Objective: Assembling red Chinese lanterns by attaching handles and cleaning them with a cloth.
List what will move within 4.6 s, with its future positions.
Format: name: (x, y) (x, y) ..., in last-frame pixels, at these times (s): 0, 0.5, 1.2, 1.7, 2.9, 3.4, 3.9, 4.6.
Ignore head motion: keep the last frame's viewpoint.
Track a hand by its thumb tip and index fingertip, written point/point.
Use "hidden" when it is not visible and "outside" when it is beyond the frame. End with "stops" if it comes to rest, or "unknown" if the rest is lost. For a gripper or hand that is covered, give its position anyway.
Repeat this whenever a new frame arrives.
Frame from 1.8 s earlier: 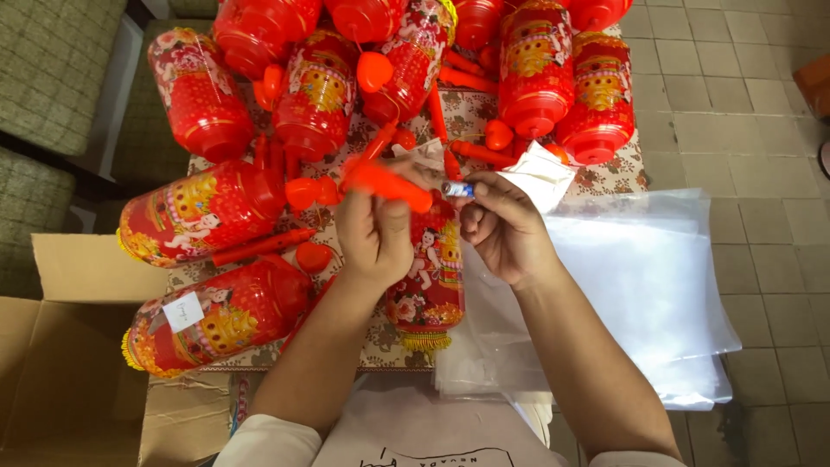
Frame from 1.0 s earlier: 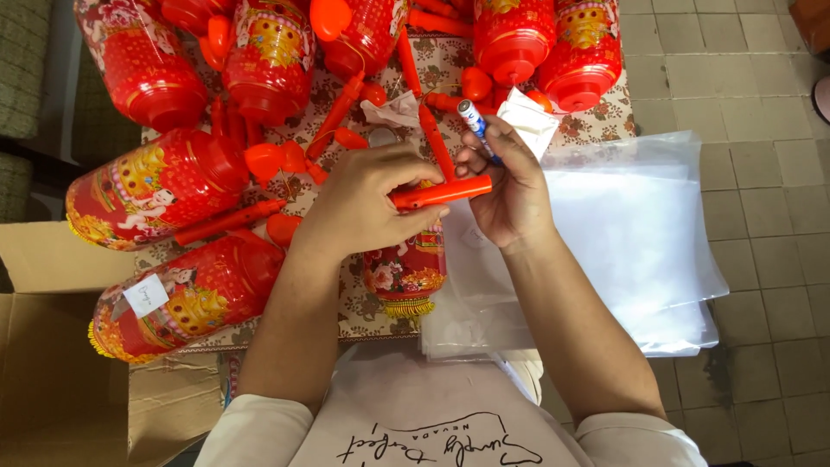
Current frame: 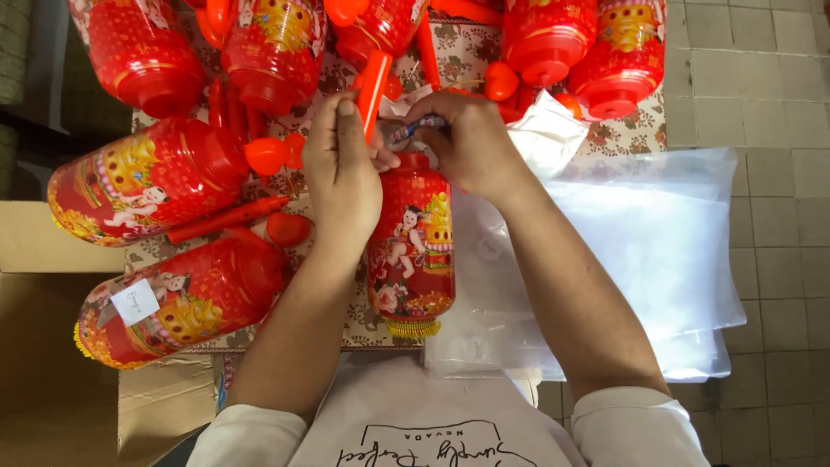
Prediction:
red plastic handle tube: (371, 93) (418, 125) (425, 114) (403, 116) (359, 120) (391, 147) (398, 166) (406, 151)
red printed lantern with yellow fringe: (411, 244) (411, 244) (411, 244) (411, 244) (510, 269) (522, 237) (481, 267) (450, 339)
red handle tip with heart ornament: hidden hidden hidden hidden (413, 186) (435, 157) (410, 240) (409, 244)
left hand: (346, 110)/(371, 105) (380, 133)/(410, 148) (392, 136)/(418, 112) (389, 146)/(415, 100) (360, 130)/(378, 128) (385, 140)/(405, 147) (388, 167)/(424, 166) (391, 168)/(424, 144)
right hand: (414, 130)/(406, 126) (411, 108)/(397, 96) (467, 140)/(451, 118) (462, 169)/(463, 151) (561, 258)/(486, 131) (570, 230)/(540, 110) (504, 220)/(496, 128) (417, 217)/(460, 207)

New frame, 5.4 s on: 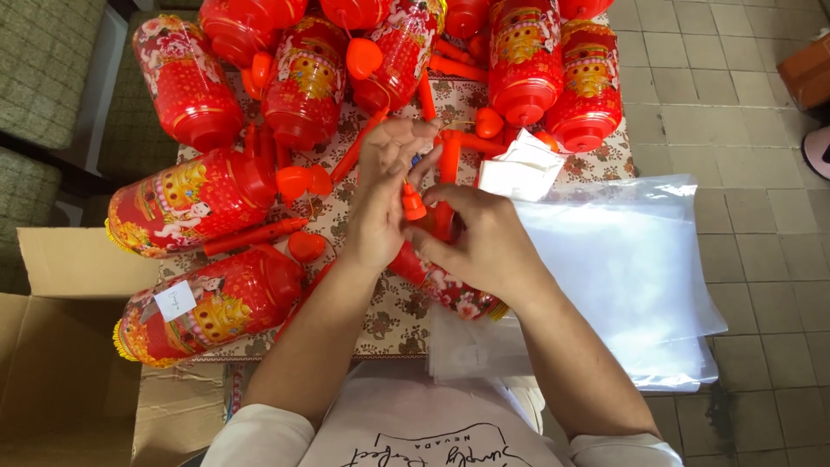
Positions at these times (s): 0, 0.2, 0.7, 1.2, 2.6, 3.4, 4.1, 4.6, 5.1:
red plastic handle tube: (447, 169) (449, 163) (438, 161) (442, 182) (471, 189) (457, 184) (463, 177) (458, 177) (455, 186)
red handle tip with heart ornament: (412, 202) (422, 199) (417, 188) hidden (438, 184) (427, 184) (423, 178) (415, 182) (416, 190)
left hand: (401, 164)/(412, 124) (416, 181)/(426, 140) (421, 198)/(440, 135) (445, 198)/(460, 158) (444, 192)/(453, 170) (438, 193)/(453, 167) (434, 189)/(441, 167) (433, 191)/(431, 173) (426, 198)/(425, 178)
right hand: (411, 229)/(423, 198) (419, 211)/(421, 202) (418, 202)/(419, 200) (452, 161)/(451, 207) (454, 200)/(451, 168) (451, 191)/(446, 172) (454, 190)/(453, 164) (447, 187)/(440, 164) (445, 189)/(442, 175)

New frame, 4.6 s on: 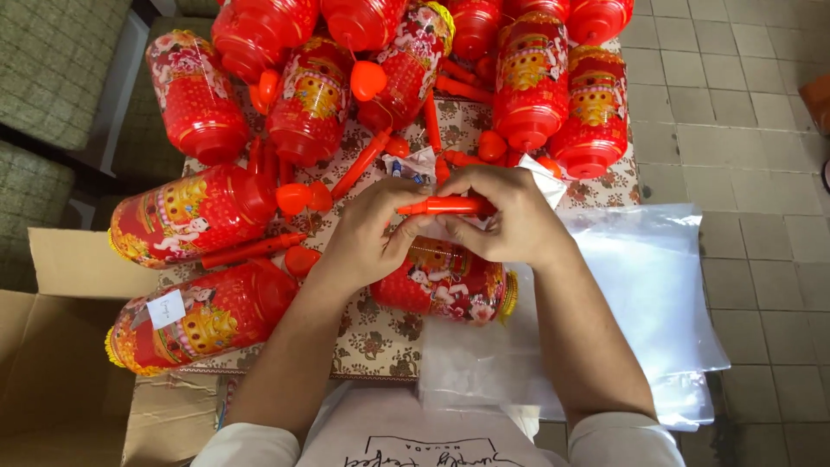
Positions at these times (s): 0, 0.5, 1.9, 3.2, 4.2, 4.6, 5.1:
red plastic handle tube: (454, 206) (451, 215) (450, 218) (421, 211) (428, 211) (438, 200) (431, 193)
red handle tip with heart ornament: (411, 209) (412, 217) (409, 219) hidden hidden (384, 208) (365, 213)
folded white wiping tissue: (543, 179) (543, 179) (543, 179) (543, 179) (543, 179) (543, 179) (516, 191)
left hand: (429, 218)/(428, 200) (421, 225)/(421, 205) (418, 225)/(418, 210) (405, 218)/(408, 205) (408, 219)/(404, 206) (402, 217)/(399, 198) (388, 208)/(379, 195)
right hand: (442, 217)/(435, 194) (439, 218)/(438, 205) (426, 243)/(435, 205) (422, 220)/(421, 201) (420, 221)/(418, 204) (433, 220)/(427, 178) (490, 143)/(462, 172)

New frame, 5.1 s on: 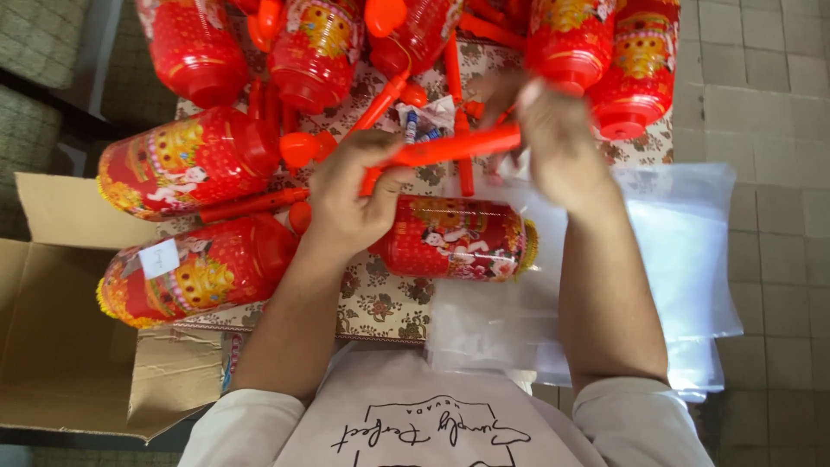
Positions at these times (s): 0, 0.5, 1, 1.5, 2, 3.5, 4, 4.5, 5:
red plastic handle tube: (454, 148) (454, 150) (439, 111) (443, 105) (451, 139) (424, 158) (443, 163) (434, 171) (440, 119)
folded white wiping tissue: (539, 150) (519, 158) (522, 96) (432, 114) (466, 106) (440, 170) (467, 168) (461, 177) (545, 84)
left hand: (405, 163)/(395, 147) (406, 168)/(401, 150) (413, 161)/(388, 155) (427, 158)/(400, 150) (418, 182)/(412, 173) (415, 169)/(407, 178) (419, 174)/(415, 177) (430, 185)/(418, 178) (412, 162)/(387, 156)
right hand: (530, 90)/(489, 126) (525, 164)/(502, 136) (550, 64)/(565, 73) (445, 129)/(464, 107) (475, 130)/(483, 99) (436, 176)/(433, 153) (462, 175)/(458, 154) (457, 176)/(448, 159) (561, 80)/(552, 105)

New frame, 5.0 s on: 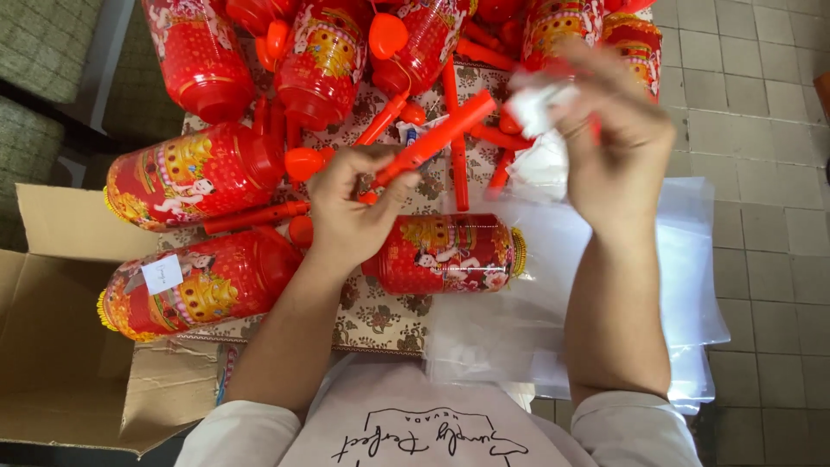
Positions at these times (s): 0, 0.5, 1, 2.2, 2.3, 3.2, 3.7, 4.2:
red plastic handle tube: (441, 135) (449, 121) (449, 159) (443, 167) (445, 169) (439, 158) (416, 203) (423, 189)
red handle tip with heart ornament: (376, 185) (388, 200) hidden (389, 211) (390, 212) hidden hidden hidden
folded white wiping tissue: (538, 104) (442, 152) (484, 116) (472, 129) (475, 126) (433, 171) (445, 177) (473, 156)
left hand: (413, 176)/(390, 169) (431, 190)/(405, 179) (448, 205)/(424, 192) (432, 203)/(420, 188) (436, 208)/(424, 195) (434, 201)/(423, 183) (419, 206)/(434, 192) (419, 205)/(433, 162)
right hand: (553, 101)/(545, 123) (443, 149)/(431, 144) (486, 121)/(462, 144) (467, 136)/(457, 132) (478, 125)/(455, 137) (428, 183)/(420, 162) (438, 180)/(437, 172) (468, 160)/(456, 189)

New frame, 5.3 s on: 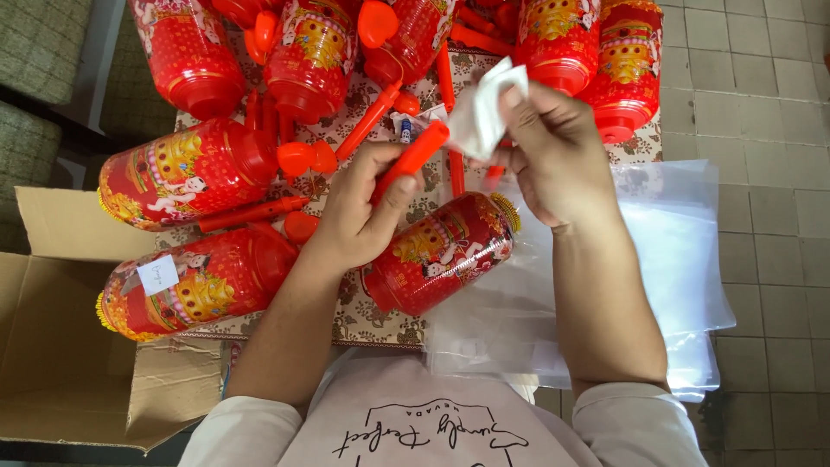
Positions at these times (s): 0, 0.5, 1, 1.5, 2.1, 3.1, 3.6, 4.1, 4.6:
red plastic handle tube: (412, 158) (409, 170) (417, 153) (363, 119) (361, 137) (365, 168) (368, 153) (352, 143) (345, 143)
red handle tip with heart ornament: hidden (368, 265) (369, 264) (367, 246) hidden hidden hidden hidden hidden
folded white wiping tissue: (489, 110) (406, 156) (379, 209) (435, 139) (391, 200) (412, 199) (411, 210) (415, 196) (402, 183)
left hand: (411, 184)/(417, 164) (363, 163)/(422, 157) (295, 173)/(421, 147) (364, 150)/(357, 93) (383, 164)/(362, 128) (402, 183)/(373, 149) (391, 176)/(370, 132) (362, 163)/(362, 115) (366, 164)/(360, 125)
right hand: (508, 101)/(487, 92) (424, 151)/(429, 140) (395, 199)/(390, 197) (453, 135)/(446, 139) (397, 179)/(407, 159) (405, 195)/(390, 163) (407, 202)/(390, 187) (418, 178)/(399, 180) (400, 187)/(397, 167)

